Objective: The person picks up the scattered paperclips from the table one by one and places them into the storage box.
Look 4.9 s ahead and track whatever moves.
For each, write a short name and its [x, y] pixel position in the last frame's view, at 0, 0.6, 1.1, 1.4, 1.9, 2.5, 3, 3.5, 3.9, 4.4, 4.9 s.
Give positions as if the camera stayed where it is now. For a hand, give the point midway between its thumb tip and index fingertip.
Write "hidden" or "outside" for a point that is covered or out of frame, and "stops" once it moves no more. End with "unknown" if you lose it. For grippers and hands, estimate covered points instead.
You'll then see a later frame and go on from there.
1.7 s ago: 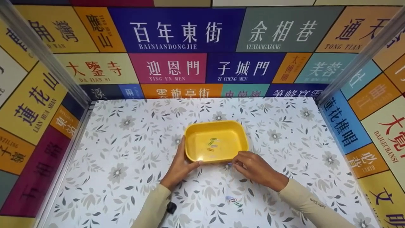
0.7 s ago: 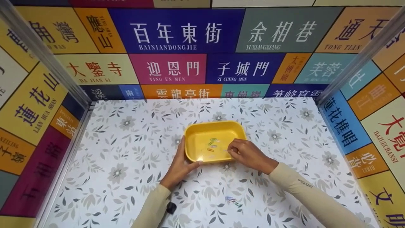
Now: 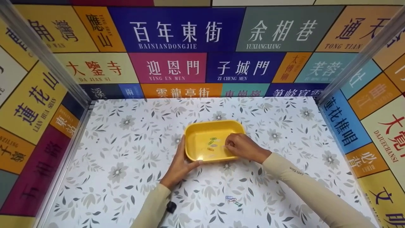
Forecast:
light blue paperclip: [223, 146] [218, 142] stops
right hand: [229, 143] [223, 139] [220, 138] [219, 138] [219, 138] [224, 140] [229, 148] [232, 156] [233, 165] [234, 179] [234, 191]

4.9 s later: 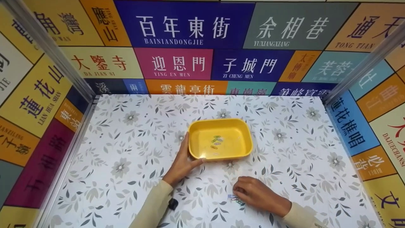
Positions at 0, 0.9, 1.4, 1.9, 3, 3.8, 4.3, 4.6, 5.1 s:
dark red paperclip: [234, 199] [235, 198] [235, 199] [235, 198] [235, 192] [233, 177] [232, 169] [229, 167] [227, 159]
right hand: [237, 190] [237, 195] [238, 195] [238, 194] [239, 189] [238, 175] [236, 168] [234, 167] [232, 158]

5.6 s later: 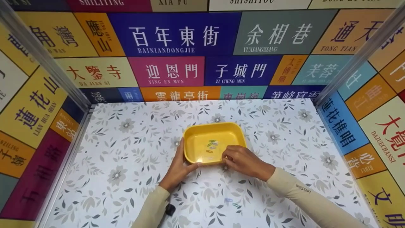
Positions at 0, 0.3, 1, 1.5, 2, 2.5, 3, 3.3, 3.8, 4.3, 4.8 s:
dark red paperclip: [222, 158] [221, 156] [215, 149] [212, 145] [209, 144] stops
right hand: [227, 157] [226, 154] [222, 148] [216, 144] [215, 142] [211, 140] [210, 140] [210, 140] [211, 141] [215, 143] [217, 147]

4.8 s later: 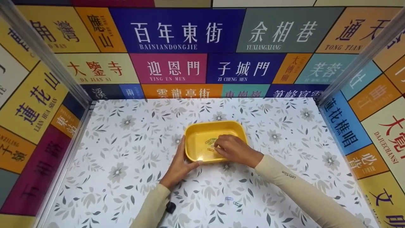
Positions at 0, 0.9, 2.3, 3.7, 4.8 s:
right hand: [219, 145] [221, 158] [230, 187] [234, 198] [235, 195]

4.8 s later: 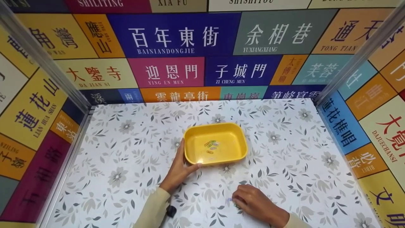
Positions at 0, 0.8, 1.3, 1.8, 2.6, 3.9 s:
blue paperclip: [230, 199] [230, 197] [230, 193] [231, 187] [233, 175] [231, 157]
right hand: [236, 197] [236, 194] [235, 191] [236, 186] [236, 174] [232, 156]

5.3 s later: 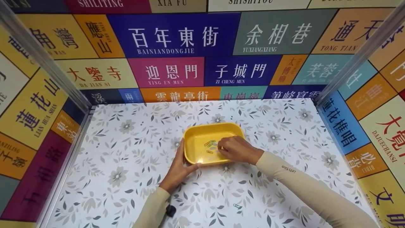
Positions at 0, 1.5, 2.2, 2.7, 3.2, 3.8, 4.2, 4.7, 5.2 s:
blue paperclip: [221, 148] [209, 145] [206, 146] stops
right hand: [223, 148] [215, 144] [211, 144] [214, 142] [219, 146] [222, 156] [224, 165] [228, 176] [234, 187]

